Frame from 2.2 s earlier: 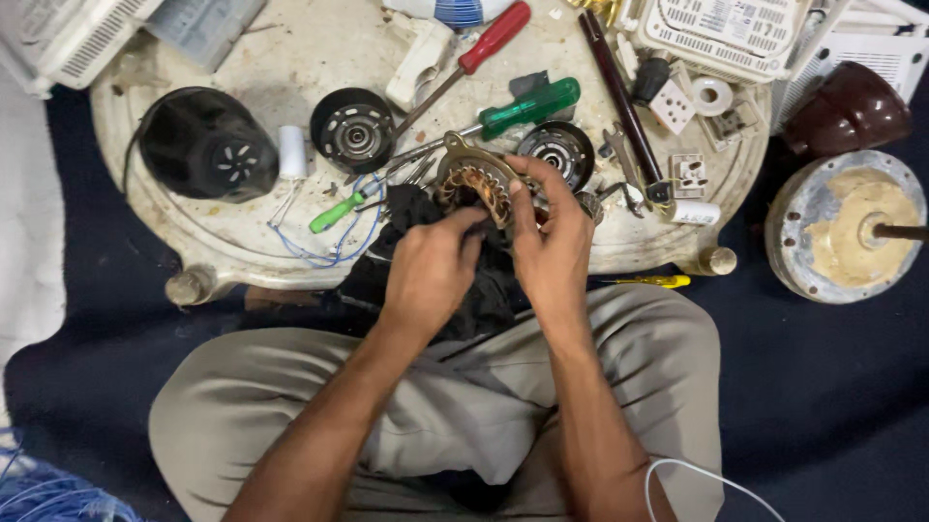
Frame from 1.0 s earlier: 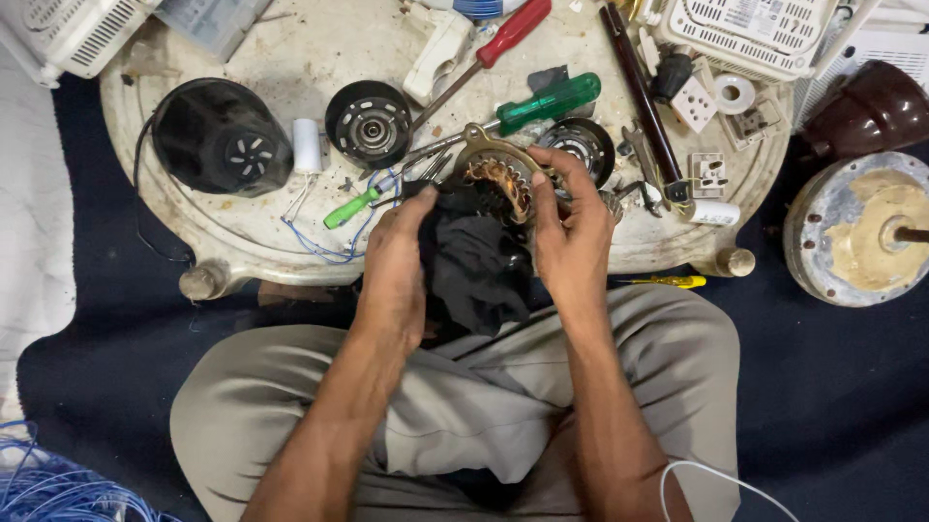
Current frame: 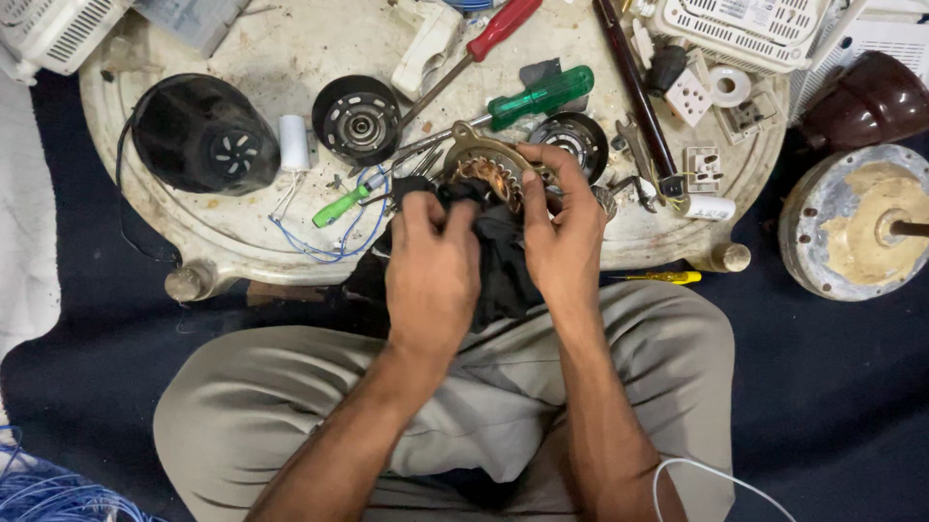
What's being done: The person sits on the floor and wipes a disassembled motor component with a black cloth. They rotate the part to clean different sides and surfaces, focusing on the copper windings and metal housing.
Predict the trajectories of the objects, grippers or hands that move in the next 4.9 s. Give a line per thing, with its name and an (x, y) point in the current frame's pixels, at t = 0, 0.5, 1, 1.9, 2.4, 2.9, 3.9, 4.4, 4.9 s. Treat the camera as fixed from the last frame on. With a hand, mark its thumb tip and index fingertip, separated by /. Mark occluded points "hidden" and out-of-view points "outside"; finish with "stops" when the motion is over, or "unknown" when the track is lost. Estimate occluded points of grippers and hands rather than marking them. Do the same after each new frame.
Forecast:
black cloth: (491, 261) (485, 272) (488, 257) (479, 264) (473, 256) (473, 248) (461, 245) (485, 234) (464, 228)
left hand: (467, 234)/(467, 210) (466, 239)/(438, 234) (469, 233)/(449, 244) (483, 231)/(490, 207) (461, 210)/(433, 179) (453, 199)/(444, 180) (446, 205)/(445, 199) (467, 239)/(475, 190) (444, 208)/(437, 188)
right hand: (529, 177)/(526, 155) (535, 182)/(530, 158) (531, 183)/(527, 155) (513, 174)/(509, 151) (508, 184)/(504, 159) (520, 180)/(516, 154) (501, 190)/(515, 167) (530, 180)/(534, 148) (516, 187)/(518, 153)

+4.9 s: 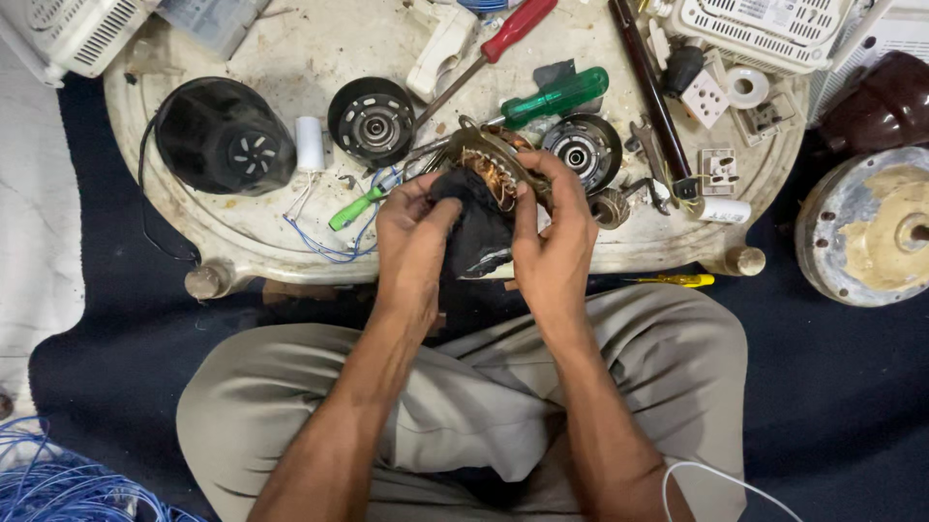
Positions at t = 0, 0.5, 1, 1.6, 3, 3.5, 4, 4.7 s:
motor stator with copper windings: (493, 164) (491, 160) (491, 164) (493, 162) (497, 165) (529, 176) (514, 173) (519, 159)
black cloth: (473, 223) (486, 223) (476, 226) (486, 222) (485, 242) (499, 237) (491, 240) (495, 204)
left hand: (453, 203)/(446, 183) (468, 183)/(463, 173) (474, 200)/(465, 182) (482, 210)/(463, 176) (480, 205)/(472, 185) (503, 213)/(498, 188) (487, 209)/(479, 185) (493, 189)/(471, 162)
right hand: (525, 183)/(528, 148) (525, 187)/(529, 156) (515, 186)/(523, 163) (516, 184)/(526, 158) (524, 194)/(530, 161) (544, 175)/(571, 148) (535, 178)/(562, 139) (553, 205)/(566, 174)

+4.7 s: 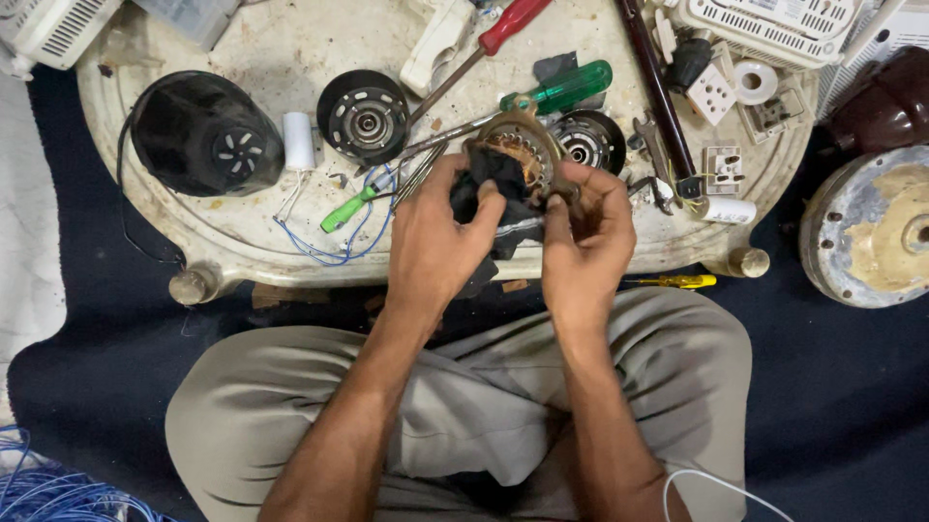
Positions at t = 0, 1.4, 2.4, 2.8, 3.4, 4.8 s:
motor stator with copper windings: (518, 154) (519, 171) (515, 168) (523, 191) (521, 183) (541, 205)
black cloth: (493, 200) (483, 232) (476, 239) (482, 244) (486, 244) (491, 245)
left hand: (491, 184)/(468, 156) (501, 210)/(497, 184) (481, 202)/(471, 173) (495, 224)/(491, 188) (501, 215)/(490, 187) (506, 235)/(515, 205)
right hand: (553, 202)/(566, 169) (551, 167)/(562, 122) (517, 203)/(536, 201) (539, 179)/(556, 186) (540, 164)/(553, 149) (559, 158)/(590, 147)

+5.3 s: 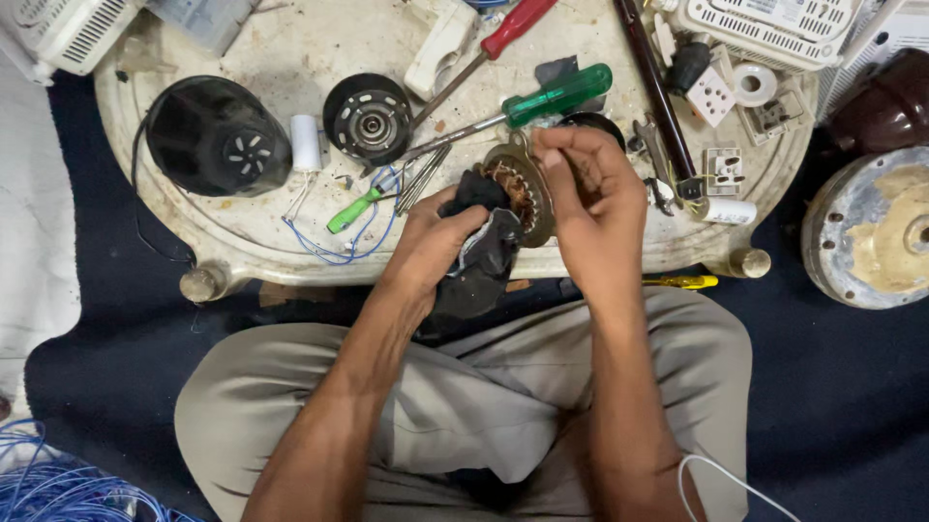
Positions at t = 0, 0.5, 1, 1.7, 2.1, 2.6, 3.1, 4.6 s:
motor stator with copper windings: (520, 190) (510, 182) (542, 202) (498, 166) (501, 162) (532, 196) (506, 171) (492, 135)
left hand: (485, 213)/(498, 201) (469, 201)/(479, 192) (503, 229)/(511, 196) (461, 195)/(472, 188) (467, 197)/(481, 202) (503, 225)/(516, 221) (467, 197)/(486, 198) (469, 189)/(481, 172)
right hand: (547, 154)/(546, 134) (537, 218)/(553, 203) (558, 164)/(588, 145) (523, 177)/(534, 130) (528, 217)/(538, 204) (537, 171)/(553, 155) (554, 158)/(553, 131) (547, 171)/(569, 147)

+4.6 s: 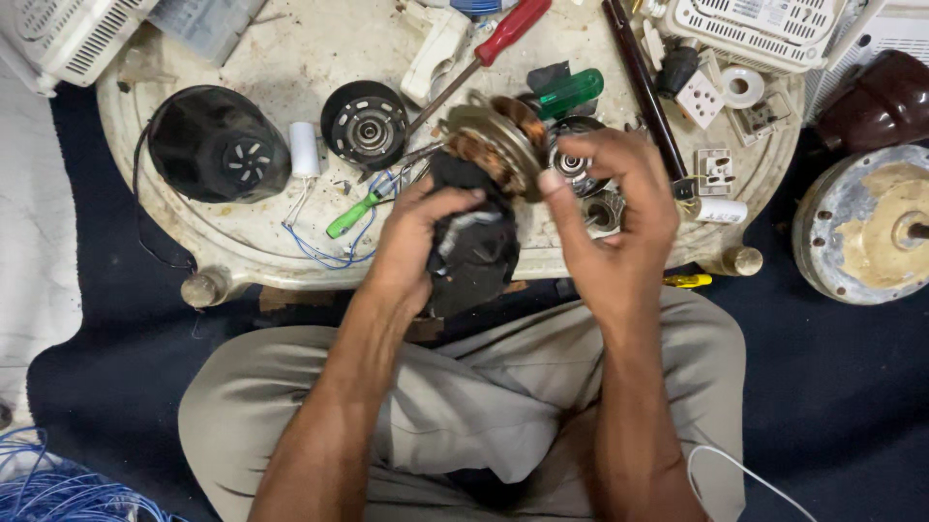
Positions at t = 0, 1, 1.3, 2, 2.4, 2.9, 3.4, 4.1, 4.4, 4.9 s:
motor stator with copper windings: (495, 142) (526, 160) (500, 132) (548, 163) (484, 120) (499, 122) (519, 131) (489, 116) (540, 141) (567, 162)
black cloth: (473, 241) (494, 243) (477, 232) (515, 242) (477, 227) (477, 218) (491, 231) (467, 214) (501, 216) (492, 219)
left hand: (472, 194)/(484, 178) (508, 219)/(515, 202) (482, 190)/(480, 166) (534, 219)/(536, 205) (474, 182)/(473, 160) (489, 191)/(491, 174) (507, 200)/(509, 176) (474, 184)/(474, 157) (506, 211)/(505, 165) (481, 224)/(492, 206)
right hand: (549, 176)/(570, 154) (569, 158)/(584, 133) (540, 189)/(561, 154) (572, 155)/(594, 133) (546, 176)/(577, 117) (563, 162)/(580, 148) (550, 152)/(561, 118) (533, 188)/(550, 96) (572, 170)/(606, 116) (619, 150)/(657, 120)

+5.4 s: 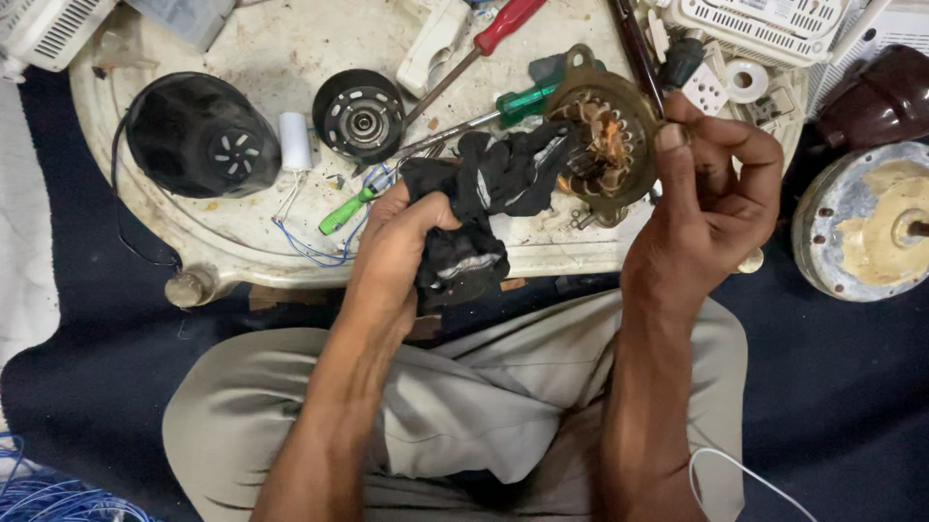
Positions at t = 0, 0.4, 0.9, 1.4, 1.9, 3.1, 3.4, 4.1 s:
motor stator with copper windings: (604, 141) (605, 126) (590, 126) (583, 139) (582, 143) (617, 152) (614, 160) (568, 169)
black cloth: (476, 203) (447, 187) (403, 211) (411, 215) (472, 239) (484, 210) (501, 209) (483, 199)
left hand: (451, 216)/(465, 197) (428, 189)/(430, 173) (355, 150)/(369, 164) (390, 147)/(395, 150) (473, 183)/(487, 185) (501, 217)/(476, 161) (503, 216)/(490, 156) (484, 210)/(475, 153)
right hand: (670, 136)/(705, 132) (714, 134)/(740, 124) (703, 134)/(725, 132) (700, 135)/(729, 132) (686, 133)/(701, 131) (718, 137)/(683, 103) (729, 141)/(682, 100) (673, 149)/(632, 118)

